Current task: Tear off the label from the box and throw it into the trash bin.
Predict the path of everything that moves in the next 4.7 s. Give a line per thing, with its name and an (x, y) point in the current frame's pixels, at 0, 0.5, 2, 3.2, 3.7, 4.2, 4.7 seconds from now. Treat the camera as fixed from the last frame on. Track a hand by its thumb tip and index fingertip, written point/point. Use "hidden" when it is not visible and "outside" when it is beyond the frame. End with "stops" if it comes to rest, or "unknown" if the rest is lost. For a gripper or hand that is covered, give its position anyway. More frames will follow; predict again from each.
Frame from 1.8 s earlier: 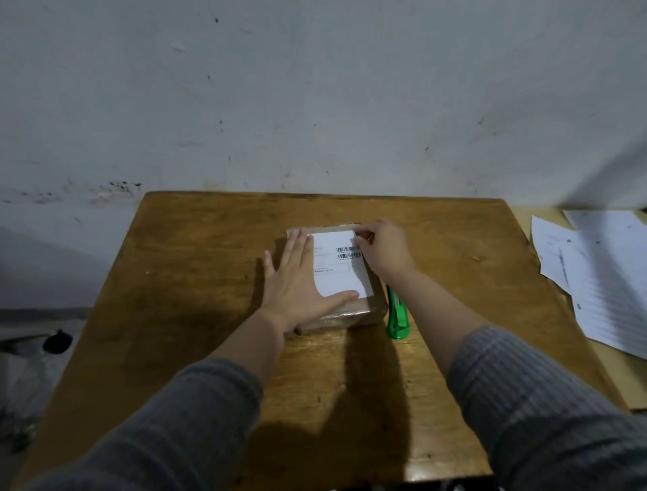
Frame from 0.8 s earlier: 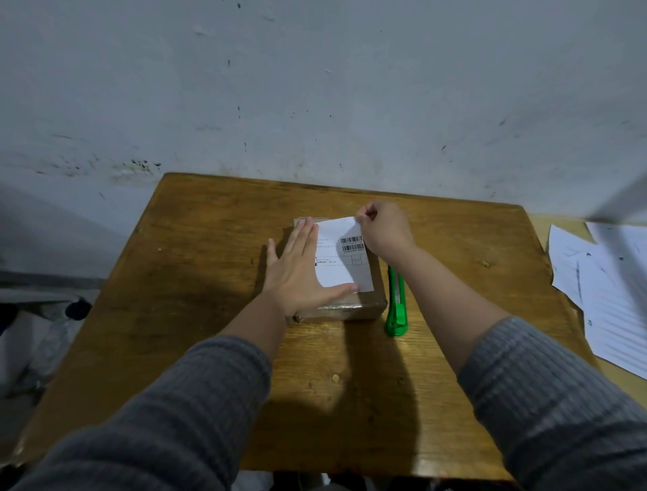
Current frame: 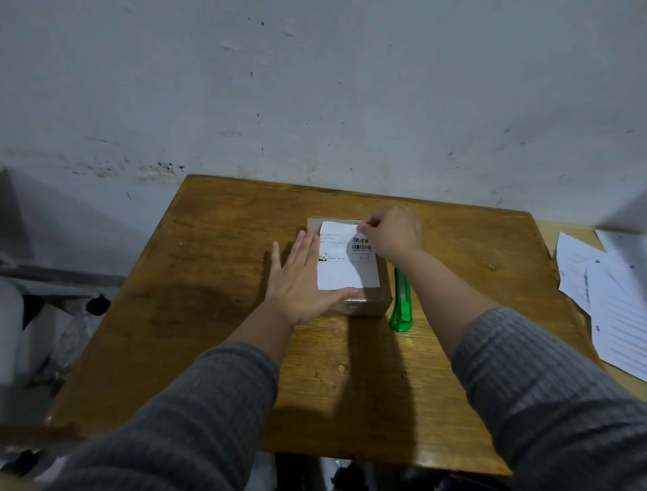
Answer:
white barcode shipping label: (348, 257) (363, 235) outside outside outside outside outside
left hand: (357, 287)/(316, 229) (354, 269)/(317, 222) outside outside outside outside outside
right hand: (359, 220)/(361, 225) (391, 203)/(388, 216) outside outside outside outside outside

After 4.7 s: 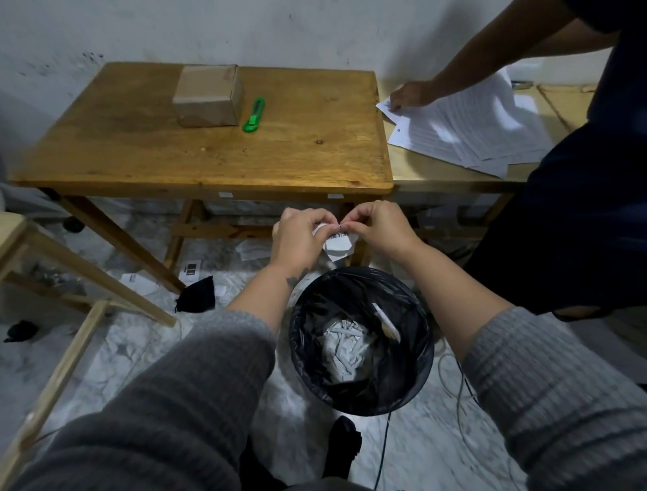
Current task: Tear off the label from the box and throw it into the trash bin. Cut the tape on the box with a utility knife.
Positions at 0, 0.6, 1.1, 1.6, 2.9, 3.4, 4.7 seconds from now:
white barcode shipping label: (338, 243) (324, 242) (351, 266) (371, 316) hidden hidden hidden
green utility knife: (254, 115) (254, 115) (254, 115) (254, 115) (254, 115) (254, 115) (244, 60)
left hand: (341, 225)/(339, 230) (321, 226)/(327, 231) (353, 245)/(359, 247) (375, 312)/(371, 306) (215, 112)/(222, 112) (199, 85)/(199, 79) (206, 85)/(197, 75)
right hand: (340, 226)/(341, 229) (340, 235)/(340, 240) (355, 251)/(356, 240) (373, 308)/(373, 301) (241, 107)/(244, 111) (250, 116)/(262, 113) (248, 66)/(246, 56)

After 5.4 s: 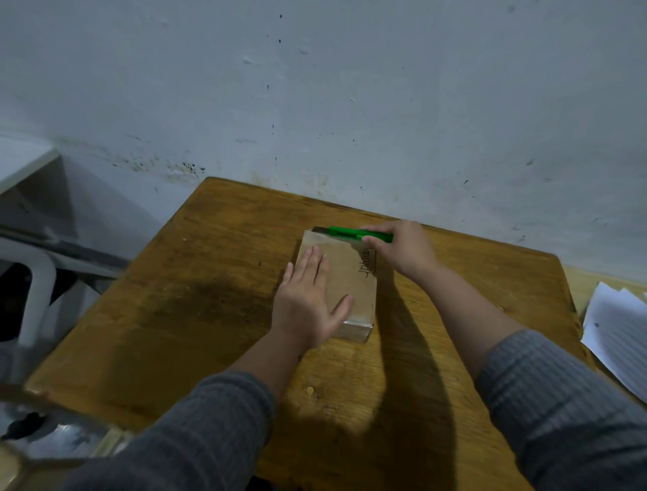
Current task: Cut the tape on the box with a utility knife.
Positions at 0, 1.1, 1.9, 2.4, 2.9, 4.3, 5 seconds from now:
green utility knife: (364, 235) (353, 229) (372, 232) (404, 239) (415, 241) (327, 319) (361, 326)
left hand: (348, 295)/(322, 257) (348, 295)/(321, 258) (355, 300)/(321, 252) (355, 295)/(323, 249) (356, 296)/(324, 249) (307, 323)/(310, 265) (324, 329)/(334, 267)
right hand: (363, 233)/(362, 223) (373, 228)/(345, 206) (387, 234)/(365, 211) (422, 238)/(397, 219) (430, 242)/(412, 224) (347, 326)/(332, 302) (377, 331)/(359, 303)

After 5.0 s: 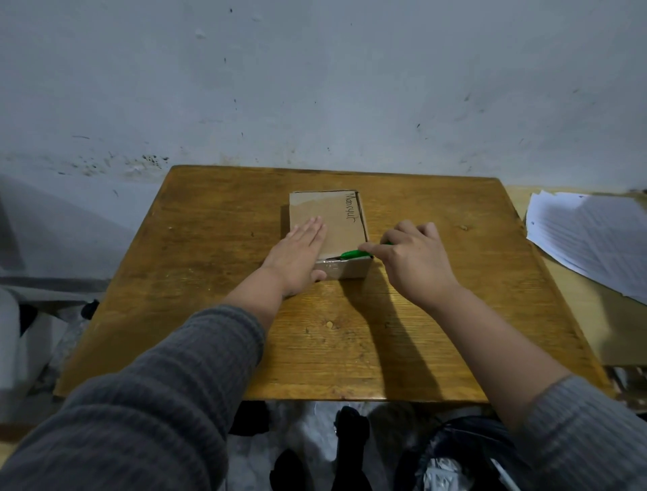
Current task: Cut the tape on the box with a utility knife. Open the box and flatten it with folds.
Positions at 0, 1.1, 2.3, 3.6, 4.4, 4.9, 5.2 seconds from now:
brown cardboard box: (328, 233) (328, 233) (328, 233) (312, 238) (297, 242) stops
green utility knife: (366, 253) (446, 244) (423, 220) (425, 232) stops
left hand: (330, 272)/(326, 217) (360, 267)/(342, 207) (362, 262)/(343, 206) (336, 272)/(320, 214) (323, 276)/(304, 218) stops
right hand: (379, 256)/(359, 237) (444, 238)/(443, 228) (421, 225)/(431, 218) (378, 262)/(374, 262) (353, 285)/(356, 261) (348, 272)/(342, 252) (382, 269)/(382, 253)

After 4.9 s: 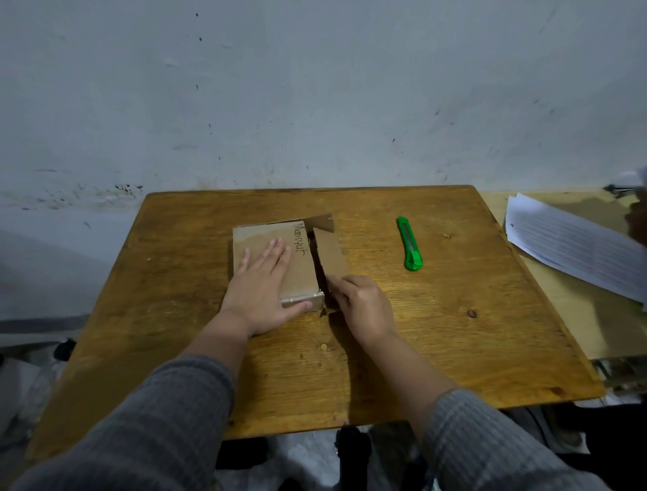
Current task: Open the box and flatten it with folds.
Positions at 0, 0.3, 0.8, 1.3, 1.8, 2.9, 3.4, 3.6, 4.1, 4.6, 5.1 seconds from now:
brown cardboard box: (285, 266) (287, 266) (294, 258) (294, 255) (302, 269) (302, 302) (300, 278) (301, 276) (308, 283) (314, 282) (311, 277)
left hand: (315, 299)/(289, 240) (314, 298)/(290, 239) (317, 285)/(299, 229) (310, 279)/(298, 226) (278, 276)/(250, 241) (260, 309)/(246, 266) (261, 302)/(248, 260) (264, 307)/(251, 263) (270, 306)/(256, 265) (286, 302)/(261, 263) (286, 302)/(272, 262)
right hand: (338, 291)/(330, 271) (372, 285)/(370, 268) (368, 266)/(368, 261) (338, 216)/(330, 212) (366, 264)/(365, 254) (349, 254)/(355, 232) (335, 205)/(346, 170) (337, 189)/(354, 153) (349, 208)/(368, 170) (334, 221)/(365, 175) (294, 305)/(301, 271)

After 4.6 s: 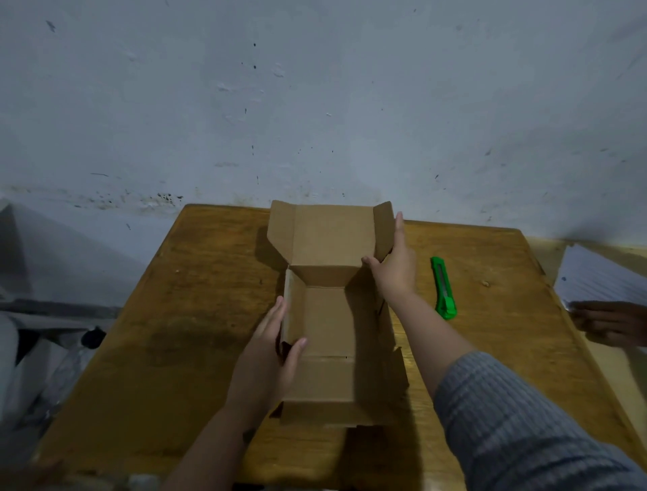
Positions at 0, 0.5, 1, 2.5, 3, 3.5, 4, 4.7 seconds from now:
left hand: (305, 338)/(284, 293) (305, 339)/(296, 293) (262, 330)/(251, 296) (326, 321)/(306, 273) (361, 294)/(376, 248) (371, 301)/(358, 266) (346, 314)/(333, 272) (329, 322)/(295, 281)
right hand: (365, 256)/(404, 212) (313, 341)/(325, 304) (310, 354)/(325, 315) (349, 317)/(354, 287) (395, 299)/(394, 273) (405, 315)/(415, 291) (390, 275)/(394, 258) (384, 242)/(391, 225)

